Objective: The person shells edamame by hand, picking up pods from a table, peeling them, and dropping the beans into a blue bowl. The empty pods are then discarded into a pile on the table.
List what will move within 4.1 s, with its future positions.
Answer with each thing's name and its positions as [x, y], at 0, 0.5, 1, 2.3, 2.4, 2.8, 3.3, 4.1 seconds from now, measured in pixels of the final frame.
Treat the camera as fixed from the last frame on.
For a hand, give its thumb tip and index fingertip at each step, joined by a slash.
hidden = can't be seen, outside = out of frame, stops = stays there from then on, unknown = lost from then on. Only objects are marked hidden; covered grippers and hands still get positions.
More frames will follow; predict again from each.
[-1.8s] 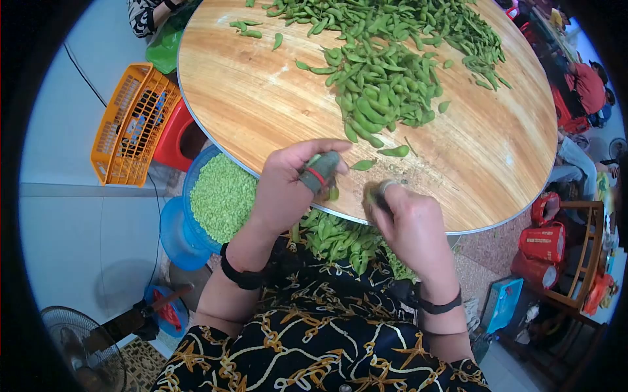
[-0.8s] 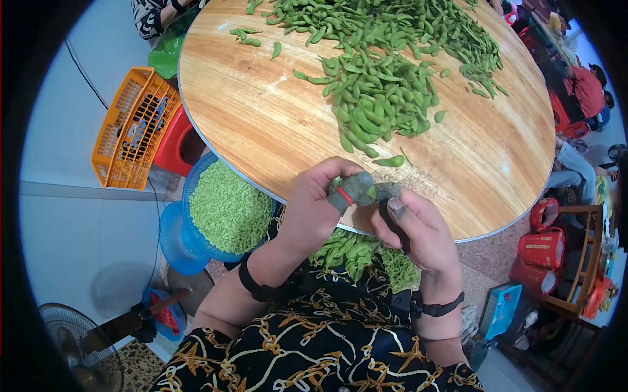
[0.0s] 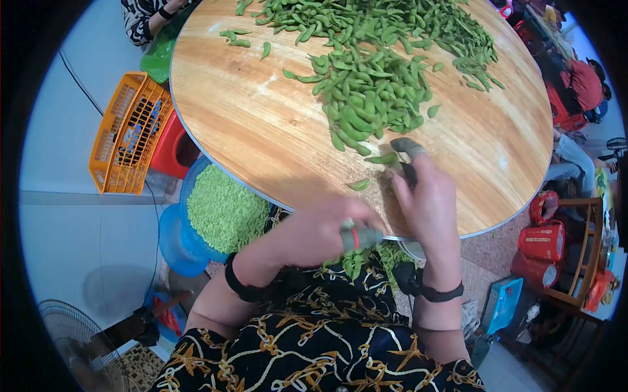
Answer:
curved green edamame pod: [382, 159] [370, 182] [356, 193] [369, 176] [371, 179] [391, 198] hidden hidden
long green edamame pod: [354, 144] [354, 144] [354, 144] [354, 144] [354, 144] [354, 144] [354, 144] [354, 168]
left hand: [377, 238]/[374, 230] [356, 192]/[366, 175] [339, 184]/[346, 179] [364, 189]/[363, 178] [355, 185]/[358, 174] [368, 197]/[378, 191] [303, 168]/[316, 153] [353, 178]/[349, 167]
right hand: [395, 174]/[398, 159] [381, 185]/[367, 198] [380, 198]/[361, 206] [381, 190]/[381, 189] [384, 184]/[379, 187] [387, 208]/[385, 206] [366, 174]/[373, 162] [376, 190]/[363, 209]

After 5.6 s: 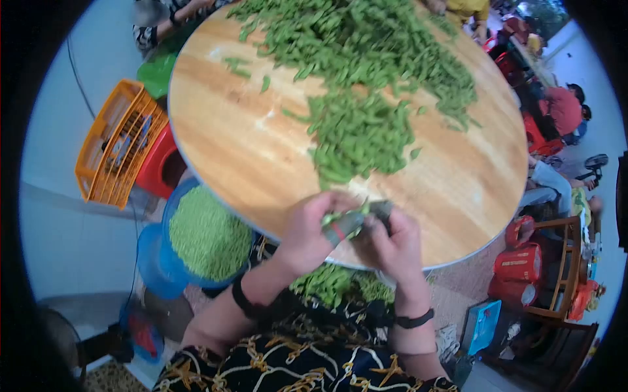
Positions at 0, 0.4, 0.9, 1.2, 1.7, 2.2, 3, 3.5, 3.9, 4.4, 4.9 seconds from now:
long green edamame pod: [359, 212] [361, 218] [350, 242] [352, 243] [354, 245] hidden hidden hidden hidden hidden hidden
left hand: [352, 221]/[355, 206] [343, 218]/[351, 205] [342, 222]/[346, 218] [340, 226]/[345, 223] [351, 232]/[354, 210] [361, 246]/[360, 234] [191, 211]/[188, 192] [335, 219]/[339, 214] [348, 220]/[352, 212] [339, 240]/[342, 232] [328, 232]/[330, 229]
right hand: [364, 220]/[366, 217] [370, 219]/[373, 214] [358, 239]/[355, 246] [356, 238]/[350, 252] [365, 226]/[362, 229] [372, 228]/[373, 219] [328, 194]/[338, 201] [352, 219]/[352, 220] [366, 228]/[355, 240] [357, 241]/[347, 252] [347, 236]/[335, 247]

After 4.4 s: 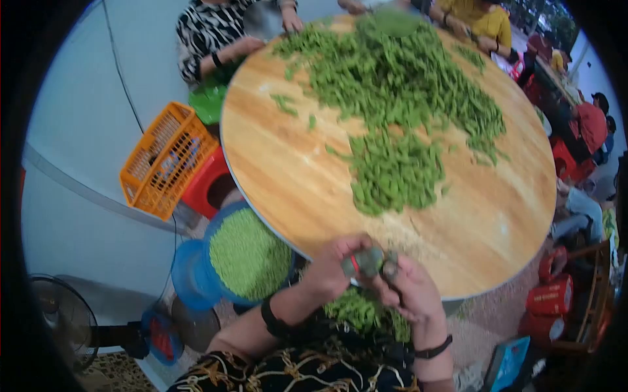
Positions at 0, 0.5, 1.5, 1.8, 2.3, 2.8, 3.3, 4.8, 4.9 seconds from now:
green edamame pod: hidden hidden hidden hidden [394, 239] [374, 248] [378, 245] [377, 270] [376, 279]
left hand: [370, 264]/[374, 258] [362, 257]/[364, 255] [349, 244]/[360, 230] [366, 258]/[375, 244] [389, 266]/[390, 250] [381, 246]/[379, 242] [392, 263]/[388, 250] [380, 253]/[384, 248] [377, 259]/[382, 255]
right hand: [387, 267]/[377, 276] [378, 262]/[367, 271] [382, 219]/[393, 216] [402, 228]/[410, 229] [406, 249]/[399, 249] [398, 262]/[385, 275] [393, 263]/[388, 271] [393, 273]/[386, 280] [389, 272]/[384, 276]

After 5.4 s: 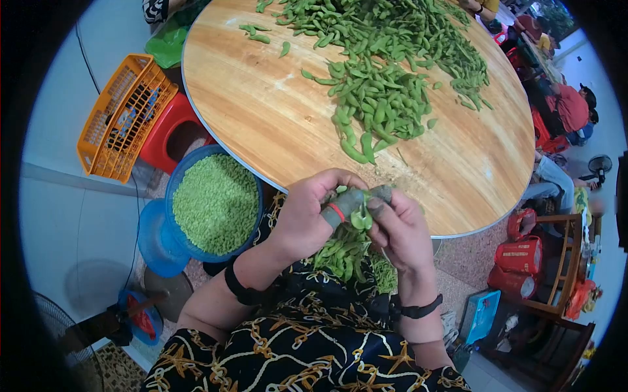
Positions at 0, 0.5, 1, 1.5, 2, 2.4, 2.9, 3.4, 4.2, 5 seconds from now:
green edamame pod: [353, 152] [353, 152] [353, 152] [380, 166] [368, 168] [376, 184] [375, 170] hidden hidden hidden
plump green edamame pod: [368, 147] [368, 147] [368, 147] [368, 147] [368, 147] [368, 147] [368, 147] [379, 159] [385, 191] [364, 184]
left hand: [362, 206]/[360, 192] [365, 220]/[368, 213] [345, 165]/[344, 149] [359, 165]/[359, 151] [373, 175]/[371, 164] [389, 179]/[385, 175] [383, 177]/[385, 156] [388, 196]/[376, 135] [367, 186]/[367, 171] [368, 185]/[374, 170]
right hand: [371, 201]/[368, 213] [369, 167]/[378, 165] [382, 167]/[388, 161] [396, 176]/[390, 184] [395, 182]/[388, 197] [396, 184]/[388, 200] [399, 180]/[394, 191] [391, 177]/[387, 183] [404, 175]/[402, 181] [392, 189]/[380, 205]

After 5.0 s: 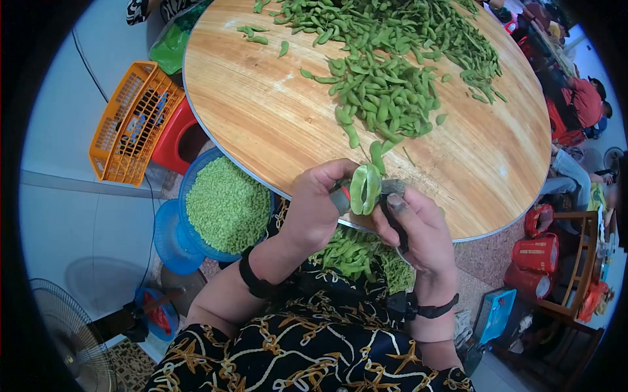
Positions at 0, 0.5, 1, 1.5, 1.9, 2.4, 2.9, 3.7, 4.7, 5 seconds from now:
plump green edamame pod: [365, 189] [378, 199] [351, 179] [360, 183] [351, 186] hidden hidden hidden hidden hidden
green edamame pod: [377, 156] [377, 156] [377, 156] [377, 156] [377, 156] [377, 156] [377, 156] [424, 193] [376, 209] [367, 184]
left hand: [364, 192]/[373, 176] [369, 189]/[371, 174] [378, 195]/[379, 186] [375, 196]/[378, 156] [372, 195]/[369, 173] [357, 190]/[365, 175] [202, 163]/[206, 151] [394, 216]/[397, 186] [384, 209]/[382, 207] [386, 200]/[371, 184]
right hand: [393, 195]/[380, 212] [392, 198]/[378, 213] [390, 193]/[384, 207] [388, 182]/[384, 188] [389, 189]/[385, 194] [371, 191]/[380, 189] [399, 192]/[396, 174] [429, 193]/[421, 188] [391, 211]/[382, 227] [386, 204]/[382, 213]

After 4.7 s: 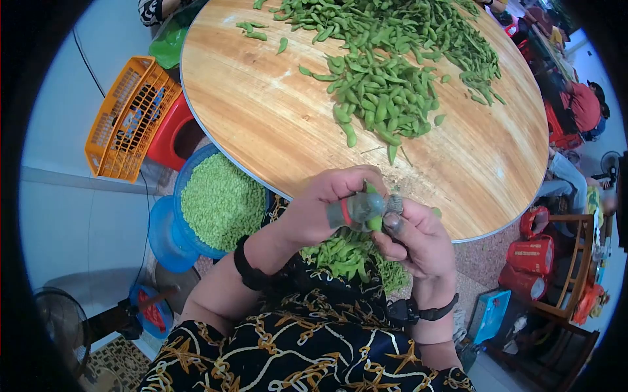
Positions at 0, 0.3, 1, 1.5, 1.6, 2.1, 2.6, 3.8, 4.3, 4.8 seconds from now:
green edamame pod: [374, 209] [365, 183] [364, 168] [367, 198] [372, 208] hidden hidden hidden hidden hidden
small green edamame pod: hidden hidden hidden hidden hidden hidden [378, 191] [362, 177] hidden hidden
left hand: [382, 209]/[379, 207] [383, 200]/[368, 183] [359, 169]/[363, 160] [373, 186]/[371, 162] [376, 197]/[378, 174] [336, 175]/[340, 161] [373, 178]/[379, 171] [361, 191]/[366, 172] [330, 180]/[341, 164] [365, 223]/[369, 204]
right hand: [389, 211]/[380, 227] [383, 204]/[379, 213] [376, 189]/[377, 183] [383, 185]/[384, 184] [389, 186]/[386, 188] [396, 171]/[398, 161] [390, 194]/[378, 197] [380, 187]/[373, 197] [366, 156]/[375, 153] [389, 196]/[378, 198]

